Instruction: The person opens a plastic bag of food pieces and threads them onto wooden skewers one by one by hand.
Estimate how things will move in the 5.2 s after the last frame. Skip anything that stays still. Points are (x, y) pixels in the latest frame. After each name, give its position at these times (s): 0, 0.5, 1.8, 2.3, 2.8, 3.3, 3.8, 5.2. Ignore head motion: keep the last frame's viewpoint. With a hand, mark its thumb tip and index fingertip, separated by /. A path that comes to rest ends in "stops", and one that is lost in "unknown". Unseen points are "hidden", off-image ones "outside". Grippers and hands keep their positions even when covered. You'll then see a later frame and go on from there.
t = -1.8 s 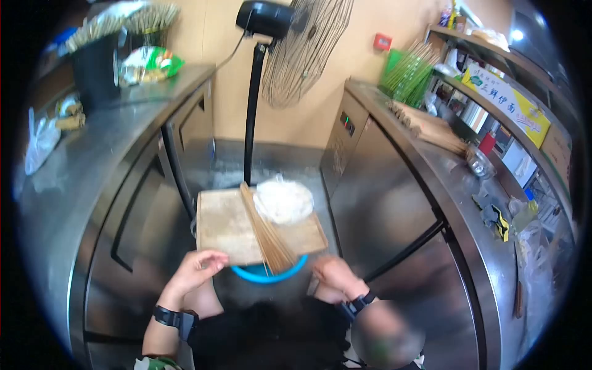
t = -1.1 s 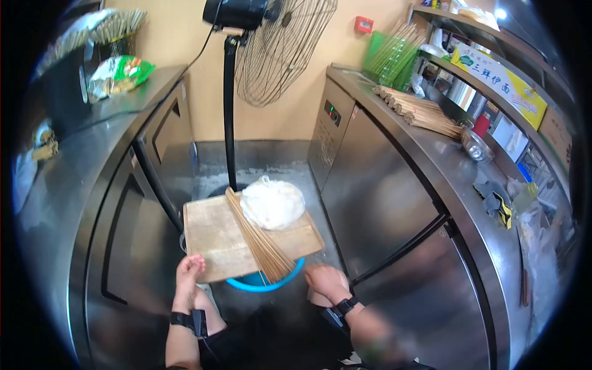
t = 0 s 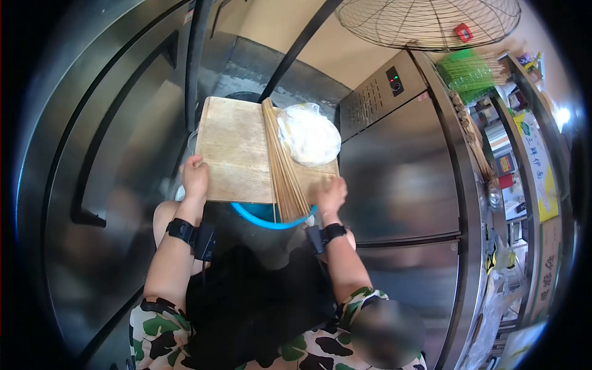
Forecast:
wooden cutting board: (264, 155) (266, 159) (271, 177) (272, 184) stops
white plastic bag of yellow food pieces: (309, 135) (309, 135) (309, 135) (309, 135) (309, 135) (309, 135) (309, 135) (315, 168)
bundle of wooden skewers: (282, 165) (282, 165) (282, 165) (282, 165) (282, 165) (284, 194) (287, 190) (238, 182)
left hand: (201, 163)/(197, 157) (207, 178)/(196, 163) (208, 186)/(195, 180) (209, 191)/(199, 185) (213, 198)/(200, 189) (212, 172)/(217, 165) (211, 171)/(214, 166) (246, 211)/(242, 178)
right hand: (318, 185)/(332, 177) (329, 199)/(332, 199) (326, 214)/(312, 214) (328, 225)/(319, 227) (326, 223)/(315, 223) (291, 216)/(306, 209) (283, 216)/(285, 199) (325, 187)/(342, 173)

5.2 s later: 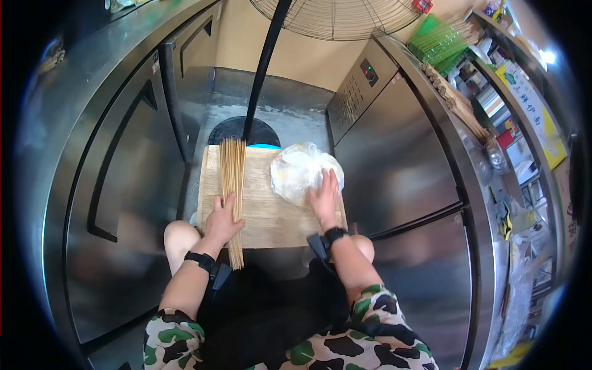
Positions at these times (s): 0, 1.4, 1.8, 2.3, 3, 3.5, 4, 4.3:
white plastic bag of yellow food pieces: (305, 174) (309, 193) (311, 195) (311, 194) (316, 194) (320, 193) (316, 193) (320, 195)
bundle of wooden skewers: (232, 199) (276, 189) stops
left hand: (240, 222)/(232, 194) (310, 190)/(309, 187) (305, 186)/(303, 185) (306, 194)/(306, 188) (312, 192)/(312, 184) (320, 201)/(322, 190) (322, 192)/(334, 169) (305, 198)/(312, 188)
right hand: (312, 188)/(325, 171) (312, 193)/(314, 185) (311, 196)/(310, 189) (312, 193)/(308, 189) (312, 187)/(311, 188) (317, 186)/(316, 187) (323, 181)/(325, 180) (326, 186)/(328, 186)

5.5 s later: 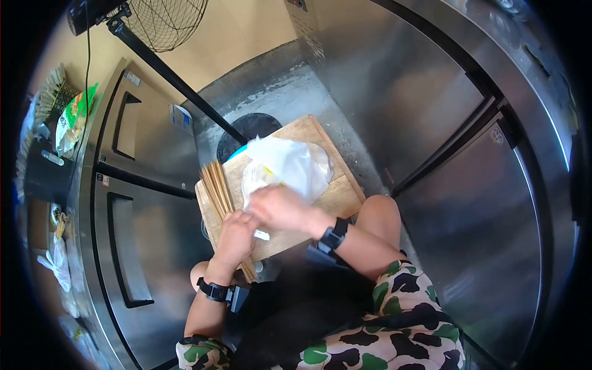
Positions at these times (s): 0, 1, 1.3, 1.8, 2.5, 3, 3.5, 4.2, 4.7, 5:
white plastic bag of yellow food pieces: (287, 176) (275, 182) (277, 184) stops
bundle of wooden skewers: (227, 211) (227, 211) (227, 211) (227, 211) (225, 228) (208, 234) (237, 239) (216, 275) (192, 278) (132, 289)
bundle of wooden skewers: hidden hidden hidden hidden hidden hidden (262, 230) (256, 255) (227, 256) (220, 258)
left hand: (251, 231)/(261, 221) (246, 201)/(239, 180) (252, 198)/(250, 184) (218, 189)/(228, 181) (232, 240)/(233, 233) (231, 257)/(228, 239) (256, 251)/(253, 235) (232, 281)/(231, 268) (200, 268)/(205, 267) (132, 261)/(138, 263)
right hand: (259, 212)/(257, 205) (294, 164)/(300, 164) (284, 170)/(290, 168) (302, 134)/(296, 144) (280, 187)/(276, 185) (244, 236)/(242, 225) (247, 236)/(243, 229) (236, 270)/(234, 267) (206, 279)/(209, 282) (217, 298)/(219, 293)

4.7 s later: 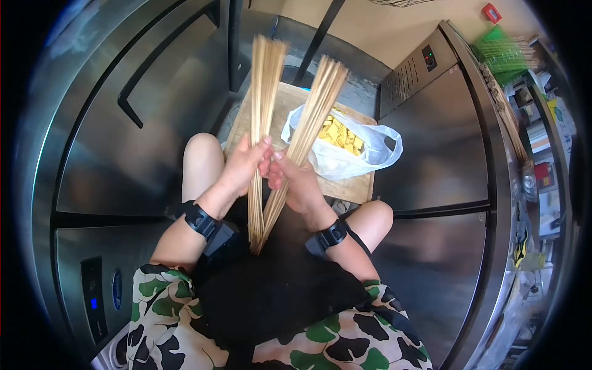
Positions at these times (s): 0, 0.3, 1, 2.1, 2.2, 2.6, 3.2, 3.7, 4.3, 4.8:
bundle of wooden skewers: (261, 139) (228, 78) (246, 102) (260, 192) (268, 205) (312, 230) (297, 217) (299, 213) (297, 238) (289, 239)
bundle of wooden skewers: (300, 151) (290, 148) (268, 134) (269, 128) stops
left hand: (269, 138)/(266, 142) (239, 62)/(234, 71) (263, 120)/(257, 115) (303, 227)/(311, 211) (299, 231)/(302, 217) (296, 241)/(291, 240) (281, 222)/(265, 225) (280, 219)/(262, 222) (281, 242)/(286, 236) (281, 240)/(281, 230)
right hand: (278, 152)/(274, 158) (263, 177)/(265, 175) (247, 171)/(241, 159) (298, 236)/(294, 228) (300, 248)/(299, 240) (310, 250)/(301, 251) (272, 261)/(268, 253) (305, 262)/(299, 250) outside (505, 352)/(508, 356)

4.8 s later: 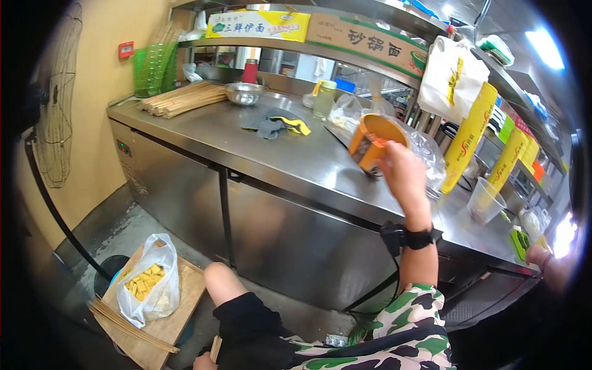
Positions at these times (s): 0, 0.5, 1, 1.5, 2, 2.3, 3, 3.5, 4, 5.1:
bundle of wooden skewers: (214, 355) (209, 353) (175, 358) (157, 365) outside (152, 363) (171, 354) outside (151, 354) (144, 346)
orange paper cup: (376, 144) (327, 151) stops
thin rubber band: hidden hidden hidden (151, 288) (146, 351) (157, 348) (173, 329) (158, 334) (156, 331) hidden
left hand: (218, 359)/(211, 356) (215, 362)/(215, 358) (188, 360)/(186, 355) (164, 357)/(159, 346) (143, 353)/(146, 355) (157, 352)/(158, 354) (178, 350)/(169, 345) (170, 362)/(162, 352) (159, 343)/(147, 330) (152, 347)/(147, 338)
right hand: (382, 161)/(390, 155) (329, 145)/(327, 141) (331, 131)/(332, 130) (157, 284)/(158, 283) (150, 346)/(148, 344) (161, 342)/(159, 344) (176, 338)/(180, 341) (154, 304)/(144, 312) (159, 292)/(154, 300) (175, 312)/(171, 309)

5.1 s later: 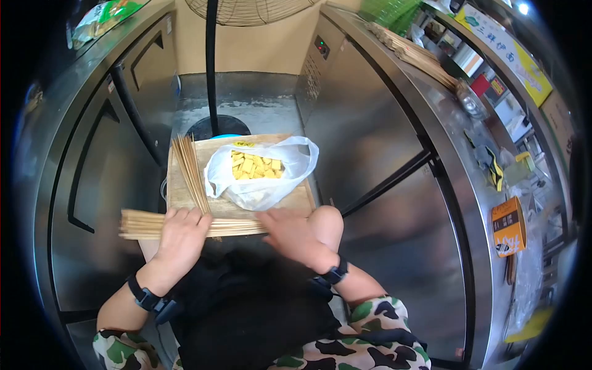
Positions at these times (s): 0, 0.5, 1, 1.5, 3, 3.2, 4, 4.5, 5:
bundle of wooden skewers: (199, 226) (317, 187) (280, 164) (284, 177) (280, 210) (283, 210) (285, 212) stops
thin rubber band: hidden (292, 208) (269, 237) (290, 233) hidden hidden hidden hidden hidden
yellow food piece: hidden hidden hidden hidden (234, 169) (232, 168) (234, 164) (243, 171) (253, 184)
left hand: (207, 234)/(212, 223) (187, 211)/(190, 204) (222, 207)/(222, 197) (244, 175)/(245, 170) (237, 169)/(237, 166) (231, 166)/(232, 162) (236, 165)/(233, 162) (241, 166)/(238, 160) (247, 173)/(247, 176)
right hand: (267, 226)/(267, 219) (290, 189)/(293, 192) (273, 159)/(268, 156) (278, 165)/(277, 160) (267, 201)/(257, 190) (268, 200)/(260, 189) (268, 203)/(264, 195) stops

